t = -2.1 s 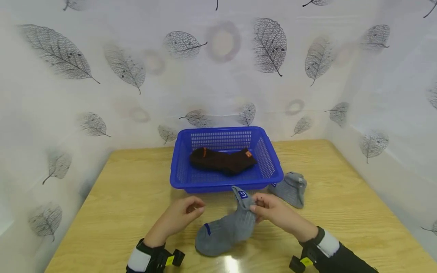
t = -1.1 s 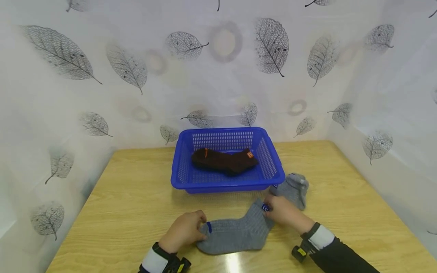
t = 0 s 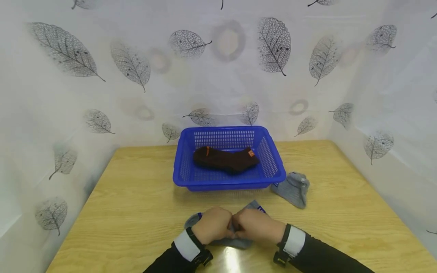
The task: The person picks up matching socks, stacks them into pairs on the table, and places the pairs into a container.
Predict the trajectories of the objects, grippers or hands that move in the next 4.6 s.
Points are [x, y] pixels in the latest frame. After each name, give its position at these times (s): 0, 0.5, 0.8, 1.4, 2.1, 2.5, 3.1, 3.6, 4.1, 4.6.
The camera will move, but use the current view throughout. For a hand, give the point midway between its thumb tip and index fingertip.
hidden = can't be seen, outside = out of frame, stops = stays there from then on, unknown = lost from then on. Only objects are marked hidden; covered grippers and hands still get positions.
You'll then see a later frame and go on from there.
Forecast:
gray sock with blue logo: [293, 189] [293, 189] [293, 189] [293, 189] [289, 187] [291, 183] [304, 189] [273, 196] [259, 206] [257, 213]
left hand: [229, 236] [226, 240] [216, 239] [214, 238] [214, 238] [215, 238] [226, 226] [241, 199] [249, 206] [246, 218]
right hand: [237, 235] [245, 237] [258, 233] [258, 231] [287, 192] [288, 195] [309, 187] [280, 187] [263, 187] [269, 182]

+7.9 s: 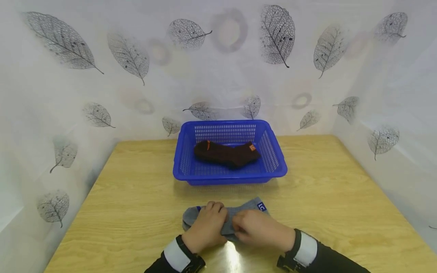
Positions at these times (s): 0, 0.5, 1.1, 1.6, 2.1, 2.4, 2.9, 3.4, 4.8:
gray sock with blue logo: [227, 239] [227, 239] [227, 239] [227, 239] [227, 239] [224, 245] [226, 243] [226, 246] [232, 144]
gray sock with blue logo: [230, 219] [230, 219] [230, 219] [230, 219] [227, 224] [227, 224] [228, 224] [228, 225] [231, 147]
left hand: [224, 233] [226, 233] [231, 236] [208, 229] [193, 217] [187, 217] [187, 225] [187, 225] [185, 136]
right hand: [239, 234] [237, 235] [236, 232] [252, 220] [255, 213] [265, 214] [265, 217] [266, 218] [278, 141]

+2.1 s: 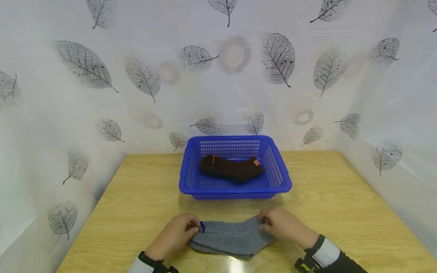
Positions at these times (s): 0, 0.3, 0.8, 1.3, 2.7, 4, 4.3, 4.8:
gray sock with blue logo: [231, 254] [231, 254] [231, 254] [231, 256] [236, 158] [231, 149] [231, 154] [233, 161]
gray sock with blue logo: [232, 237] [232, 237] [233, 237] [233, 238] [236, 160] [232, 149] [231, 155] [233, 162]
left hand: [198, 229] [193, 229] [192, 238] [192, 238] [192, 149] [203, 138] [203, 143] [202, 144]
right hand: [260, 226] [270, 227] [269, 230] [270, 232] [281, 155] [257, 146] [256, 150] [259, 153]

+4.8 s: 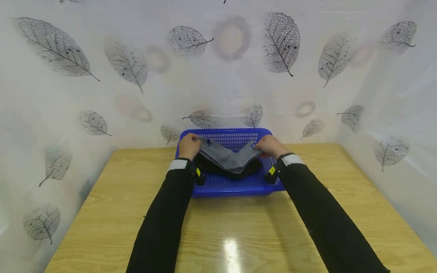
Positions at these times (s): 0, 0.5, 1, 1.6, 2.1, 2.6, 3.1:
left hand: [196, 139] [198, 142] [200, 148] [225, 150] [229, 169] [218, 163] [220, 157]
right hand: [257, 149] [261, 145] [258, 153] [241, 157] [236, 173] [243, 165] [247, 159]

